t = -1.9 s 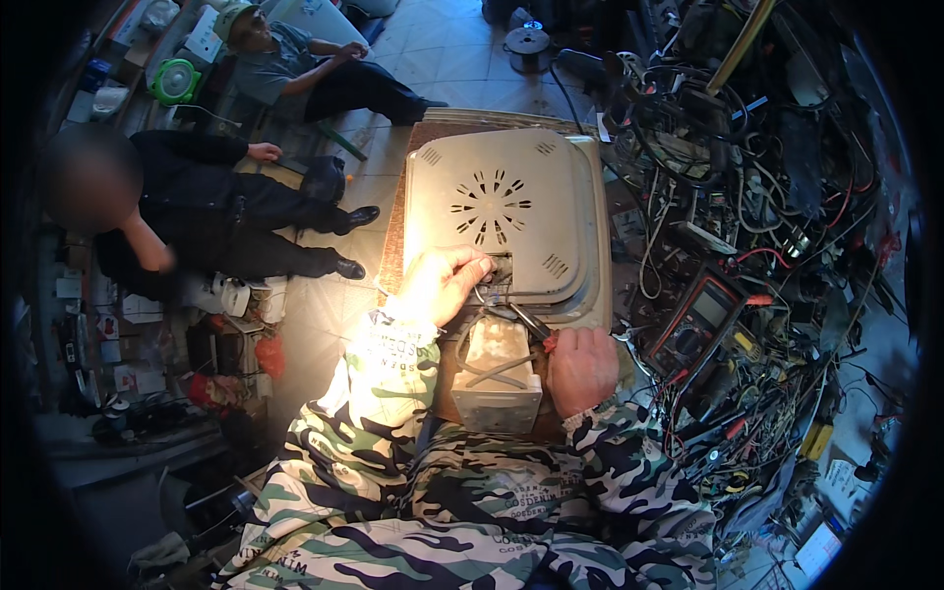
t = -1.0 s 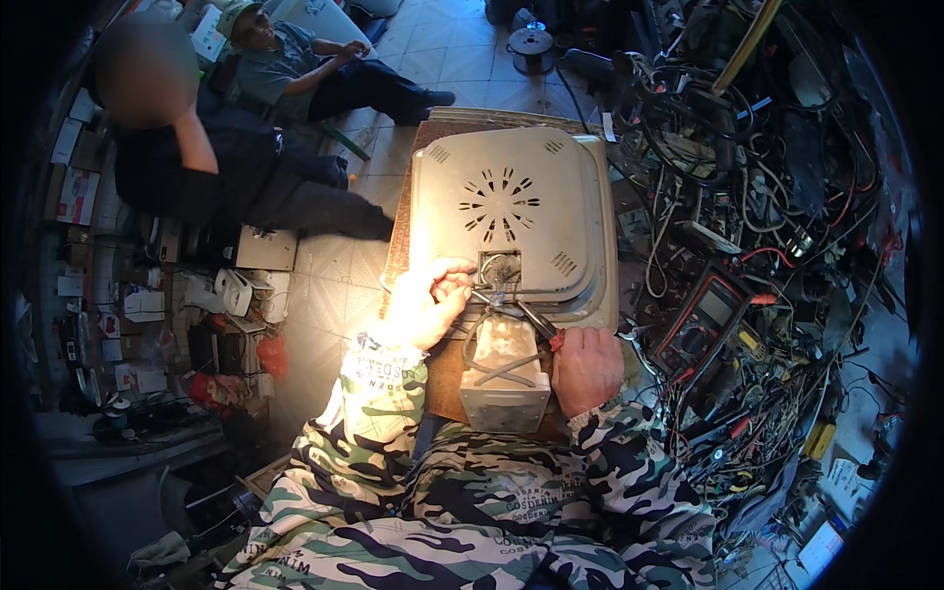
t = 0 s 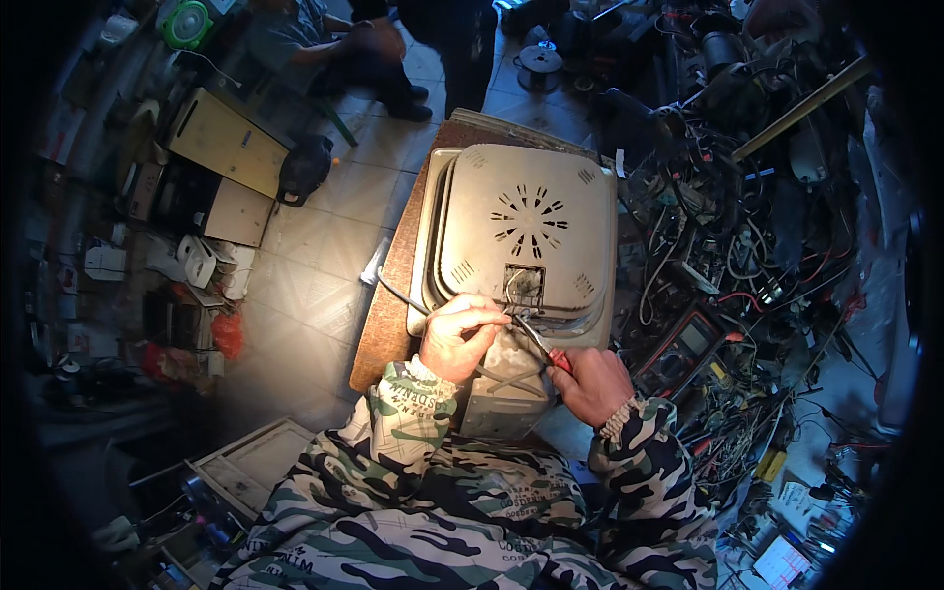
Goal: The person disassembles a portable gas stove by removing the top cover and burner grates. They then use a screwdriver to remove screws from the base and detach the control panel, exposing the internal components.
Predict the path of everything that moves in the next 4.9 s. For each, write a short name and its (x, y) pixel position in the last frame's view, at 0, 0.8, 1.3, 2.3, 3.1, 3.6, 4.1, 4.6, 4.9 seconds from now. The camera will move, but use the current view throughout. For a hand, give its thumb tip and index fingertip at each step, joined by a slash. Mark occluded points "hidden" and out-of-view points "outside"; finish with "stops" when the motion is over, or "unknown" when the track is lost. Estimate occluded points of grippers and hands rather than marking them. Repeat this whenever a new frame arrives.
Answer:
left hand: (493, 326)/(504, 318) (497, 328)/(507, 322) (499, 330)/(508, 323) (499, 305)/(497, 299) (496, 292)/(496, 288) (494, 290)/(491, 278) (493, 295)/(488, 279) (494, 303)/(494, 287) (490, 302)/(492, 291)

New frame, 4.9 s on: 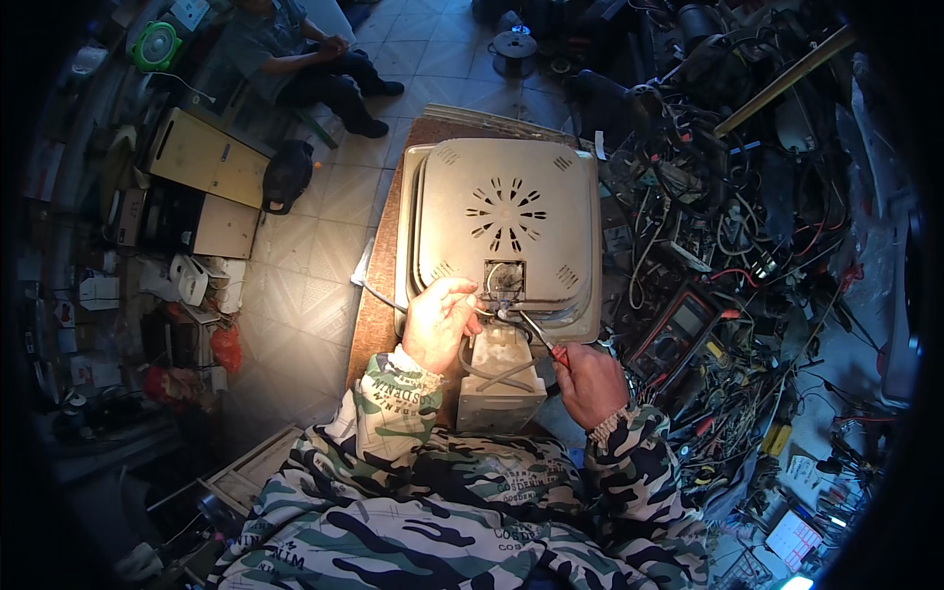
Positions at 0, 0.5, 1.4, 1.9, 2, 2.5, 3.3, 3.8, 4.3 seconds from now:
red-handled needle-nose pliers: (555, 351) (557, 355) (547, 363) (544, 359) (541, 359) (537, 358) (547, 364) (559, 347) (570, 342)
left hand: (474, 299)/(475, 287) (461, 303)/(466, 308) (471, 317)/(469, 303) (461, 311)/(475, 310) (462, 311)/(477, 310) (468, 314)/(480, 309) (480, 311)/(479, 296) (502, 315)/(506, 311) (502, 325)/(508, 317)
right hand: (558, 363)/(567, 362) (559, 368)/(562, 359) (550, 378)/(554, 362) (545, 375)/(551, 356) (542, 375)/(548, 356) (539, 374)/(544, 356) (548, 379)/(553, 359) (556, 361)/(561, 355) (555, 356)/(562, 352)

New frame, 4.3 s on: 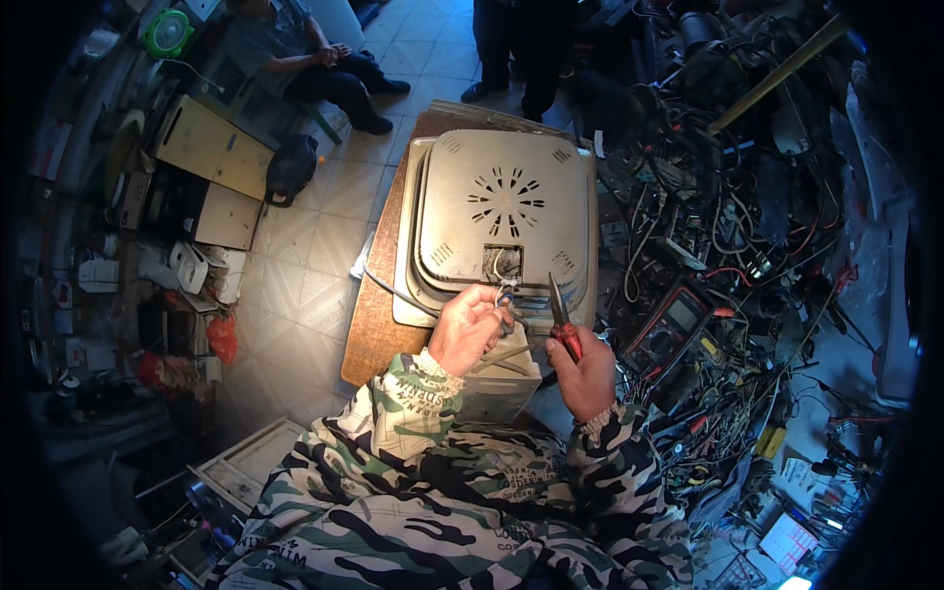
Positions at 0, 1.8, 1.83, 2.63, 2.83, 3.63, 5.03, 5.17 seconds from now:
square beige and silver appliance with round sockets: (500, 226) (500, 226) (500, 226) (489, 221) (494, 222) (499, 222) (426, 176) (430, 187)
red-handled needle-nose pliers: (565, 332) (596, 342) (601, 349) (631, 420) stops
gray power cord: (493, 361) (487, 356) (489, 357) (473, 342) stops
left hand: (498, 312)/(505, 303) (487, 301)/(483, 297) (487, 301)/(483, 297) (394, 306)/(394, 306) (392, 306)/(390, 309) (414, 290)/(408, 296) (359, 279)/(334, 246) (433, 288)/(407, 245)
right hand: (550, 344)/(557, 341) (576, 342)/(573, 347) (581, 351)/(580, 356) (625, 425)/(648, 408) (581, 417)/(614, 392) (463, 397)/(542, 362) (474, 370)/(468, 334) (485, 363)/(465, 339)

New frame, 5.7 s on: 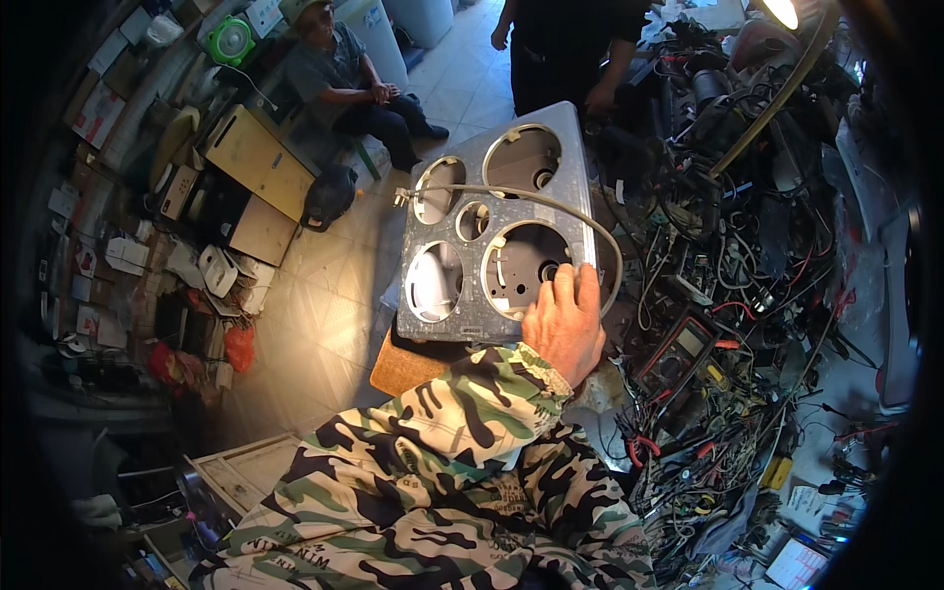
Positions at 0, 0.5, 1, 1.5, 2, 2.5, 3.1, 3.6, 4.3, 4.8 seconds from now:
square beige and silver appliance with round sockets: (494, 229) (518, 247) (527, 251) (533, 258) (533, 258) (529, 258) (534, 249) (523, 250) stops
gray power cord: (568, 209) (568, 209) (594, 269) (522, 398) (390, 469) (400, 487) (441, 363) (454, 339) (450, 319) (454, 390)
left hand: (594, 325)/(586, 266) (603, 355)/(614, 310) (582, 363)/(576, 319) (448, 380)/(448, 366) (316, 390)/(333, 380) (360, 453)/(365, 454) (450, 406)/(466, 403) (498, 410)/(506, 410) (506, 480)/(503, 477) (493, 541)/(503, 530)
right hand: (551, 365)/(523, 355) (640, 331)/(624, 328) (631, 316)/(632, 308) (602, 399)/(598, 391) (445, 483)/(425, 468) (519, 388)/(535, 371) (511, 337)/(514, 338) (485, 335)/(482, 334) (487, 336)/(485, 333) (501, 349)/(498, 347)

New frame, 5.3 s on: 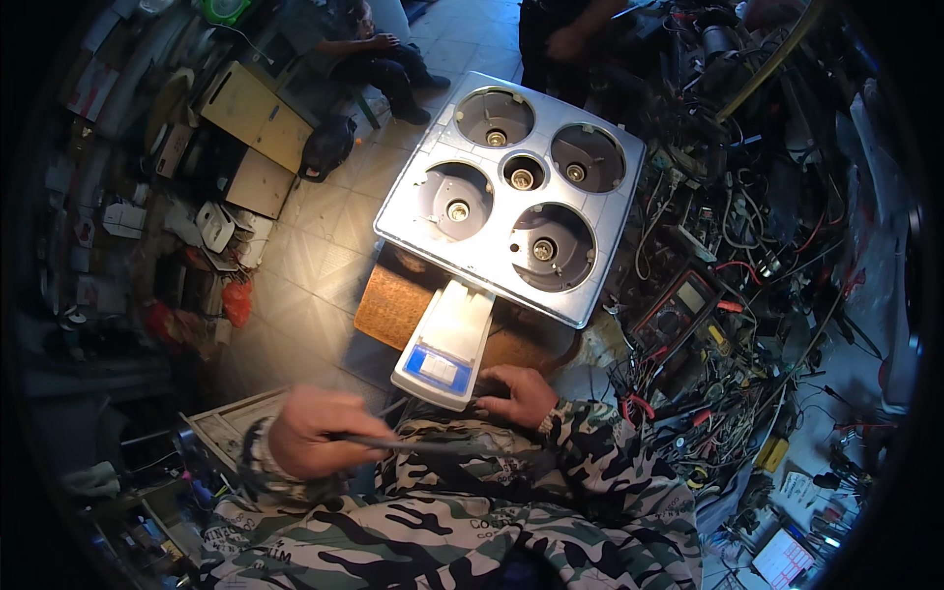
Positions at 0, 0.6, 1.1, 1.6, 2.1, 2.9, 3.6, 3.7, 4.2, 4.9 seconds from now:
gray power cord: (428, 447) (659, 443) (642, 416) (394, 340) (388, 439) hidden hidden hidden hidden hidden
left hand: (387, 458)/(396, 440) (630, 454)/(642, 426) (492, 385)/(501, 375) (255, 327)/(266, 321) (367, 435)/(370, 439) (447, 296)/(446, 294) (440, 308)/(453, 315) (440, 323)/(454, 329) (458, 370)/(474, 374) (365, 341)/(369, 336)
right hand: (483, 399)/(486, 371) (708, 479)/(687, 473) (833, 470)/(819, 479) (573, 426)/(553, 418) (425, 452)/(421, 440) (509, 352)/(518, 343) (464, 306)/(473, 296) (465, 304)/(474, 294) (456, 309)/(461, 313) (579, 389)/(594, 378)

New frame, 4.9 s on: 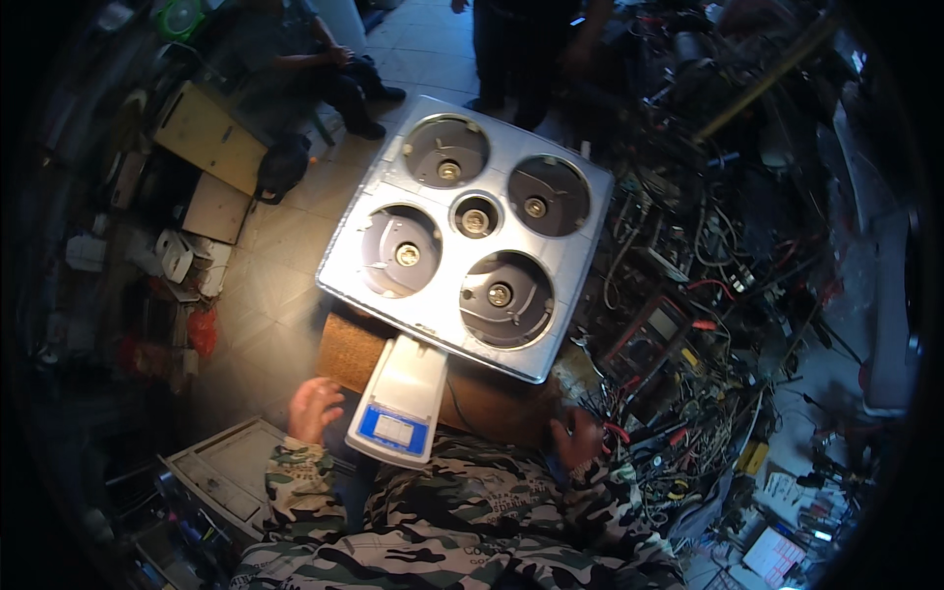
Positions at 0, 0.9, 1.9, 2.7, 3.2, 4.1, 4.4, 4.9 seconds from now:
square beige and silver appliance with round sockets: (470, 230) (469, 231) (486, 249) (499, 251) stops
left hand: (327, 387)/(332, 380) (456, 370)/(446, 346) (357, 319)/(355, 305) (374, 327)/(379, 318) (378, 328)/(380, 321) (378, 327)/(382, 319) (378, 325)/(382, 316) (390, 298)/(396, 283)
right hand: (549, 421)/(564, 409) (531, 402)/(582, 374) (648, 379)/(661, 365) (420, 310)/(428, 307) (421, 307)/(441, 309) (428, 307)/(441, 305) (426, 304)/(440, 307) (518, 363)/(531, 350)

